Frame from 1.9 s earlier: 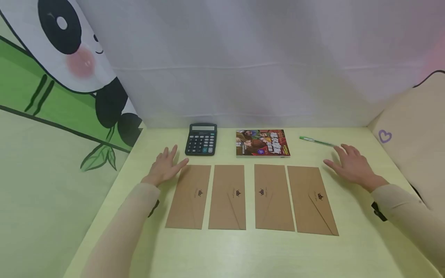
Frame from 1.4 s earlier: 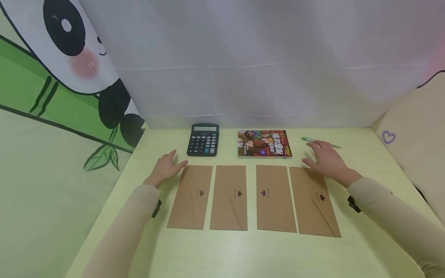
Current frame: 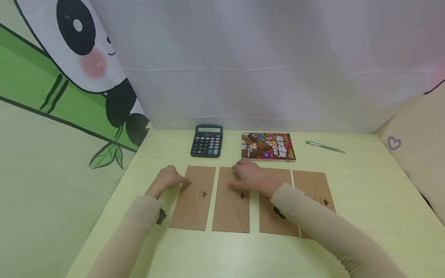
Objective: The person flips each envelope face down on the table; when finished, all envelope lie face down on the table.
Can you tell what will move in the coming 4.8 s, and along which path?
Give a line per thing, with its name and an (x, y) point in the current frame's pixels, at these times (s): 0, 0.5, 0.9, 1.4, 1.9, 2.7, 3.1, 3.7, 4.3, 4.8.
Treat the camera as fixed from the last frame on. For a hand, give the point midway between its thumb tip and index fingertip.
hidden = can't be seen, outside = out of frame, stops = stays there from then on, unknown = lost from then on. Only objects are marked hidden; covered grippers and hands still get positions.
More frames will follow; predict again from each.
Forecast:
right hand: (224, 176) (209, 189) (205, 193) (206, 193) (206, 193) (206, 193) (206, 192) (206, 193) (204, 192) (201, 191)

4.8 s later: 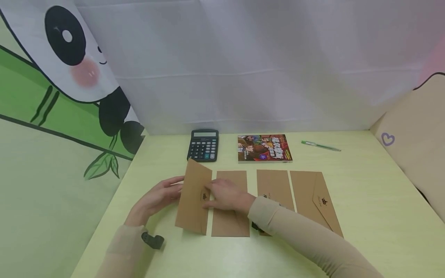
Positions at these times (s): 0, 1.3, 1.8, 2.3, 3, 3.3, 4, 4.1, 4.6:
left hand: (180, 181) (192, 181) (190, 184) (186, 187) (178, 192) stops
right hand: (199, 196) (190, 180) (192, 177) (198, 184) (204, 194) (206, 202) stops

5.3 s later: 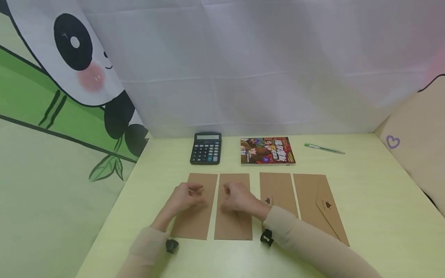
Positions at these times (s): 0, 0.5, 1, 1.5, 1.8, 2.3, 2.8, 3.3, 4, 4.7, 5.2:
brown paper envelope: (234, 206) (234, 206) (234, 206) (234, 206) (234, 206) (234, 206) (235, 205) (235, 203) (231, 200) (230, 196) (229, 193)
left hand: (199, 192) (209, 200) (213, 203) (211, 205) (212, 205) (212, 206) (212, 206) (213, 206) (224, 194) (225, 186) (223, 182)
right hand: (216, 197) (235, 198) (243, 194) (243, 195) (241, 195) (240, 194) (241, 194) (244, 191) (236, 190) (227, 192) (223, 191)

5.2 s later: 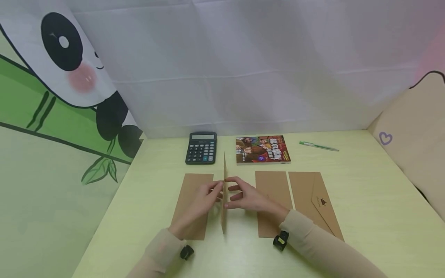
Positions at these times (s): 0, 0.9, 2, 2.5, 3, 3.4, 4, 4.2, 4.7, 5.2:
brown paper envelope: (225, 193) (224, 191) (229, 201) stops
left hand: (218, 182) (210, 179) (211, 194) (212, 200) (213, 202) (214, 203) (220, 199) (227, 200) (243, 201) (244, 210)
right hand: (219, 191) (223, 191) (234, 197) (234, 198) (235, 198) (235, 198) (239, 197) (246, 196) (262, 191) (271, 192)

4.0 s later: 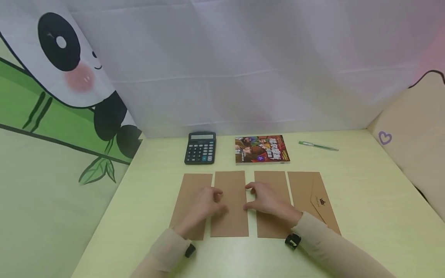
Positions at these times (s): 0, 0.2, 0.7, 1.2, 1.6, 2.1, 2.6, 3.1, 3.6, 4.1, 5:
left hand: (219, 200) (226, 200) (242, 202) (243, 210) (244, 213) (247, 214) (248, 215) (248, 215) (248, 214) (252, 209) (265, 202)
right hand: (238, 197) (245, 196) (261, 191) (270, 192) (274, 192) (276, 193) (277, 194) (277, 192) (279, 192) (282, 188) (272, 196)

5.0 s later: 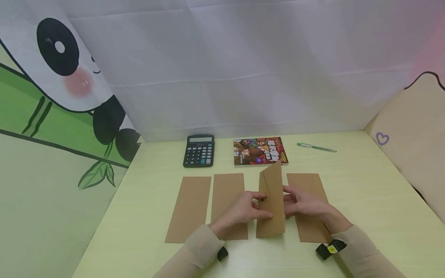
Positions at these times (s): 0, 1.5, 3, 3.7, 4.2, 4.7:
left hand: (264, 204) (258, 186) (250, 211) stops
right hand: (270, 198) (267, 197) (271, 205) (271, 206) (271, 206) (279, 202)

